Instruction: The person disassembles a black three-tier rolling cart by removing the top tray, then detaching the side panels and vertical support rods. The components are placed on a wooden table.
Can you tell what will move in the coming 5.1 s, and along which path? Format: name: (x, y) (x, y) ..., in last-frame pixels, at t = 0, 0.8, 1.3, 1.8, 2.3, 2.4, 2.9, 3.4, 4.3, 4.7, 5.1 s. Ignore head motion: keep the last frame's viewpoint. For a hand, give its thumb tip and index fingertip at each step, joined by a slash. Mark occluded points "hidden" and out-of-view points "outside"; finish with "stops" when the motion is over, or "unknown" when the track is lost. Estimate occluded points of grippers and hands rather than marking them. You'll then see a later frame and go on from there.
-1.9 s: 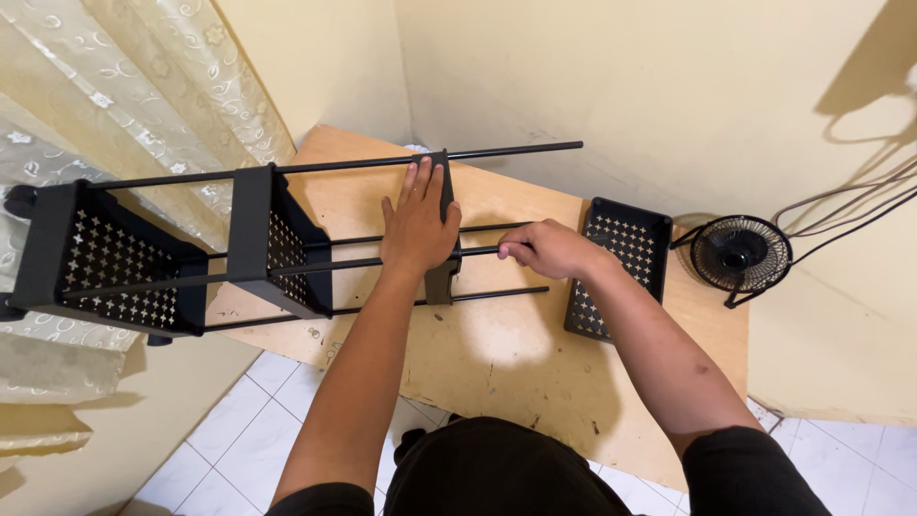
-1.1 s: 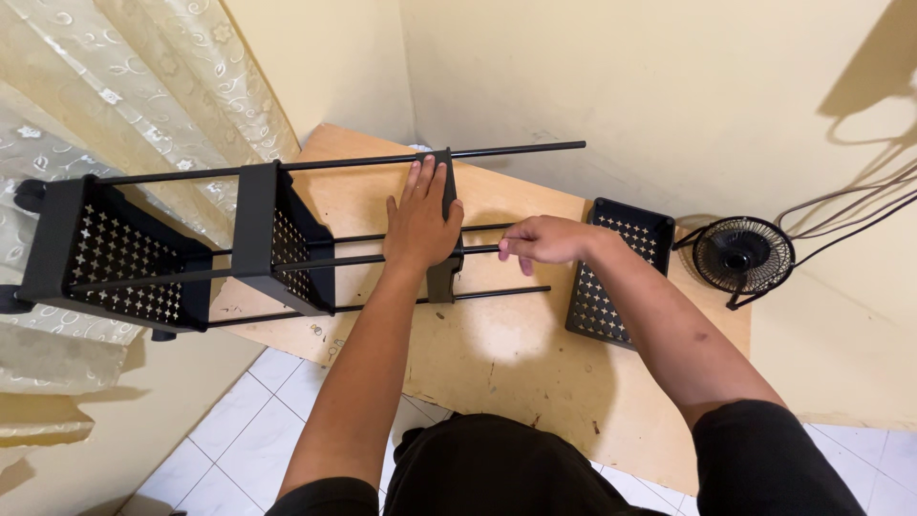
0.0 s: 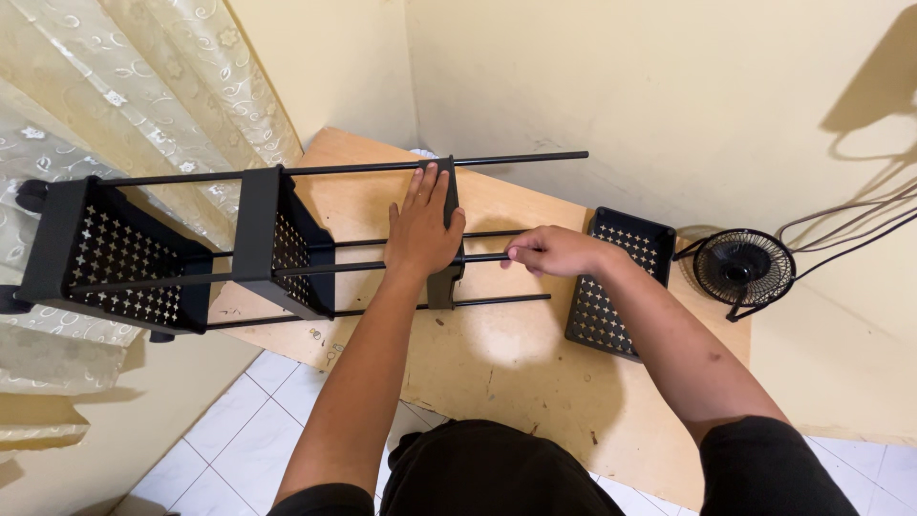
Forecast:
right hand: (508, 256)/(505, 270) (517, 257)/(507, 251) (516, 258)/(512, 259) (516, 260)/(517, 257) (517, 259)/(515, 255) (515, 260)/(514, 250) (526, 254)/(522, 265) (523, 260)/(521, 251) (519, 258)/(521, 253) (520, 266)/(529, 261) (525, 259)/(526, 265)

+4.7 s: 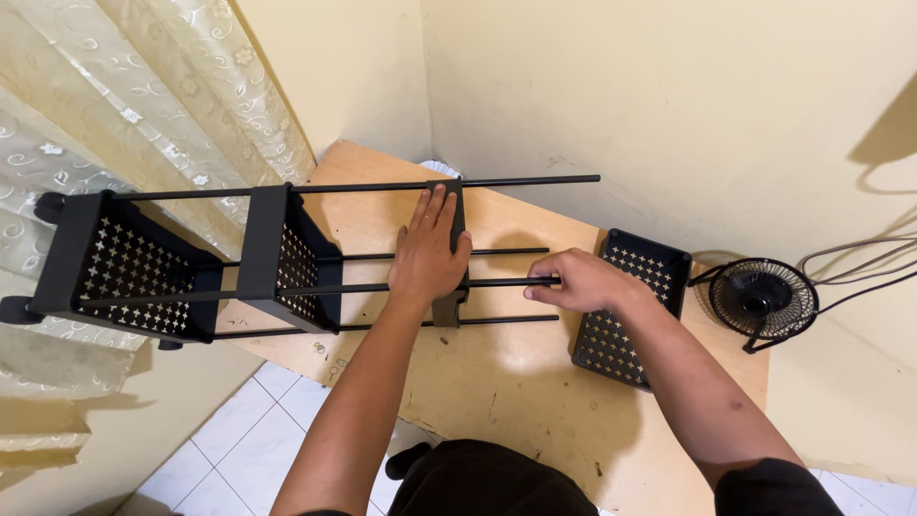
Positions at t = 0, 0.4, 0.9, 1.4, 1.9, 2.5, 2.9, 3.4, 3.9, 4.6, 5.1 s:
right hand: (529, 296)/(537, 290) (533, 288)/(534, 294) (537, 285)/(528, 269) (540, 287)/(536, 275) (545, 285)/(542, 277) (550, 289)/(554, 274) (549, 283)/(547, 273) (543, 296)/(542, 271) (542, 290)/(544, 278) stops

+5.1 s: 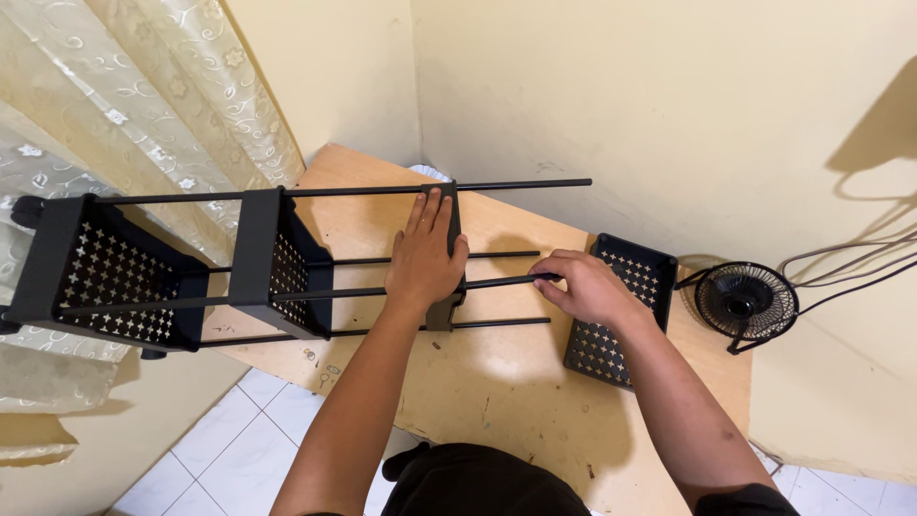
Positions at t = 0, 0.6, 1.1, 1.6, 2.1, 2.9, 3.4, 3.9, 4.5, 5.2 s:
black tiered rolling cart: (278, 264) (277, 264) (277, 264) (279, 263) (280, 264) (285, 263) (286, 266) (289, 276) (278, 285) (283, 279)
black support rod: (513, 280) (512, 281) (513, 283) (514, 283) (518, 279) (609, 348) (605, 351) stops
black support rod: (524, 183) (524, 183) (524, 183) (524, 183) (524, 183) (524, 183) (524, 183) (524, 183) (535, 230) (537, 227)
left hand: (461, 238)/(444, 197) (460, 238)/(443, 197) (461, 239)/(444, 198) (461, 238)/(443, 197) (461, 238)/(444, 198) (460, 241)/(445, 199) (461, 246)/(445, 202) (461, 252)/(454, 224) (473, 260)/(441, 224) (480, 259)/(449, 206)
right hand: (537, 285)/(535, 274) (533, 291)/(529, 272) (534, 293)/(533, 276) (536, 293)/(538, 279) (544, 290)/(536, 276) (606, 341)/(611, 338) (602, 353)/(604, 339) (624, 315)/(629, 304) (546, 241)/(539, 215) (552, 234)/(548, 226)

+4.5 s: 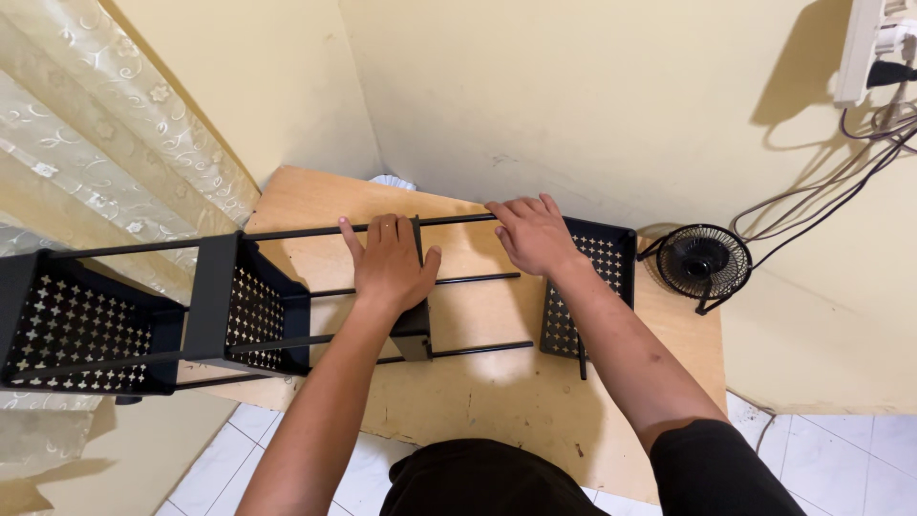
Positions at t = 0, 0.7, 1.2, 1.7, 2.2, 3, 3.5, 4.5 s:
left hand: (432, 254)/(397, 223) (439, 252)/(402, 205) (449, 247)/(403, 194) (442, 248)/(400, 201) (443, 250)/(403, 200) (441, 255)/(407, 206) stops
right hand: (500, 225)/(490, 201) (507, 218)/(503, 211) (503, 221)/(501, 212) (488, 215)/(487, 223) (488, 220)/(489, 215) (484, 220)/(470, 212) (493, 213)/(489, 225) (485, 205)/(481, 203)

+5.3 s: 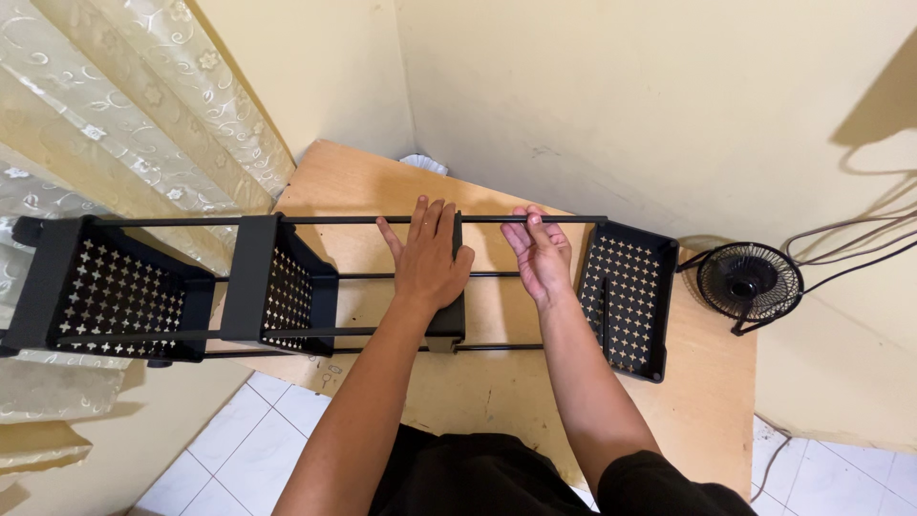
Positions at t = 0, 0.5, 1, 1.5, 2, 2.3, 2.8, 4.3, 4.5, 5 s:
left hand: (462, 251)/(447, 207) (463, 249)/(448, 208) (462, 249)/(448, 208) (462, 249)/(448, 207) (462, 250)/(448, 207) (461, 249)/(448, 207) (462, 249)/(447, 207) (486, 256)/(442, 196) stops

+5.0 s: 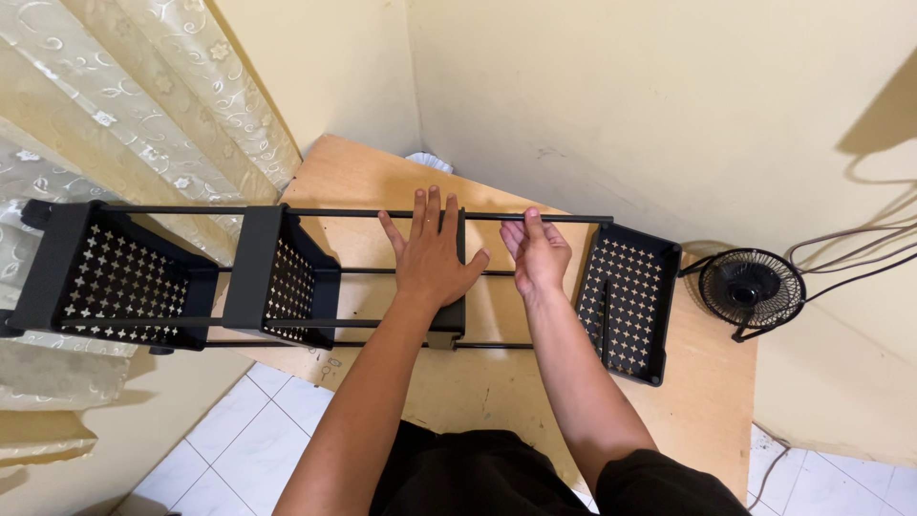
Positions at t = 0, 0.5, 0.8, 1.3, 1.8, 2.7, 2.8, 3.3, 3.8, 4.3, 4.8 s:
right hand: (534, 209)/(523, 216) (535, 213)/(526, 211) (513, 221)/(517, 241) (506, 213)/(502, 230) (503, 226)/(507, 219) (508, 224)/(504, 222) (510, 224)/(504, 217) (507, 211)/(502, 221) (503, 217)/(501, 224) (504, 218)/(501, 219) (508, 219)/(505, 229)

